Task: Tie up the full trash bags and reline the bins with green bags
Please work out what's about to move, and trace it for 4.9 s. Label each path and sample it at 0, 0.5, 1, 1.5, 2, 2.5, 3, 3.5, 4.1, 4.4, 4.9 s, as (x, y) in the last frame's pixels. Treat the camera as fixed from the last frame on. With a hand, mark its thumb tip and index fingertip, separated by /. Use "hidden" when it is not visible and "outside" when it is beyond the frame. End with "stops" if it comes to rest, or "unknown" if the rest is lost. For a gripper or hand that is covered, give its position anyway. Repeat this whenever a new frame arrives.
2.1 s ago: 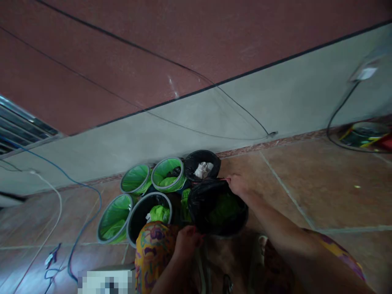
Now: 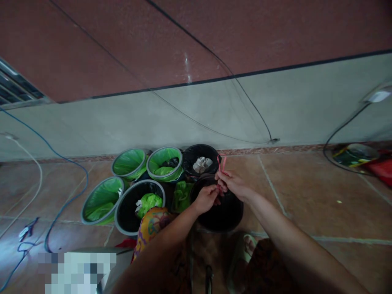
left hand: (222, 189)/(223, 194) (211, 183)/(210, 188) (206, 182)/(206, 186) (215, 183)/(214, 188) (220, 188)/(222, 195) (214, 189)/(216, 190) (214, 196)/(219, 196) (213, 192)/(215, 190) (209, 189)/(212, 189) stops
right hand: (216, 172)/(216, 180) (228, 176)/(225, 176) (243, 193)/(242, 193) (212, 181)/(213, 190) (214, 172)/(210, 170) (219, 194)/(221, 201) (217, 188)/(212, 190) (215, 194)/(214, 194) (214, 186)/(210, 185) (215, 188)/(214, 191) (220, 176)/(223, 183)

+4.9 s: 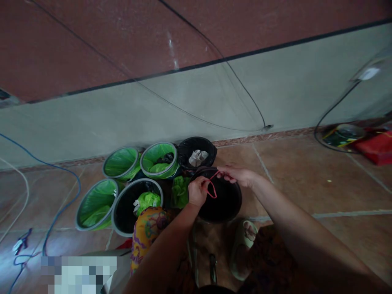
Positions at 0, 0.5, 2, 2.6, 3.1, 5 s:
left hand: (209, 182)/(211, 183) (201, 188)/(203, 191) (210, 180)/(212, 183) (214, 183)/(213, 183) (210, 186)/(215, 183) (213, 188)/(218, 191)
right hand: (217, 169)/(220, 175) (224, 173)/(228, 180) (208, 181)/(209, 184) (214, 182)/(214, 185) (217, 183)/(209, 184) unknown

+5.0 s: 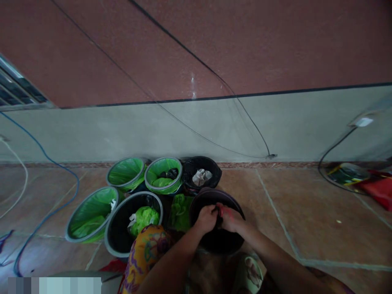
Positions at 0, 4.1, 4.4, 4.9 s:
empty green trash bag: (180, 212) (171, 192) (182, 191) (192, 189)

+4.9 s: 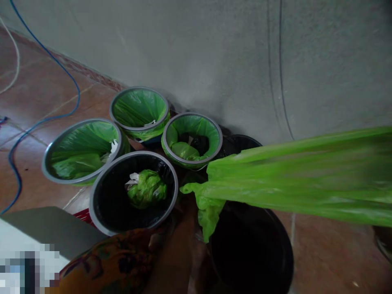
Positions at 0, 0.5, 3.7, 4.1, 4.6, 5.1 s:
empty green trash bag: (253, 208) outside outside outside outside outside

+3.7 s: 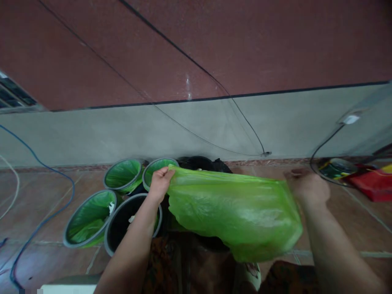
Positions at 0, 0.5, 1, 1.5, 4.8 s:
empty green trash bag: (236, 211) (229, 220) (234, 204) (242, 203) (215, 222)
left hand: (177, 171)/(176, 175) (217, 192)/(218, 191) (199, 192)/(201, 194) (191, 184)/(190, 188) (207, 208)/(210, 209)

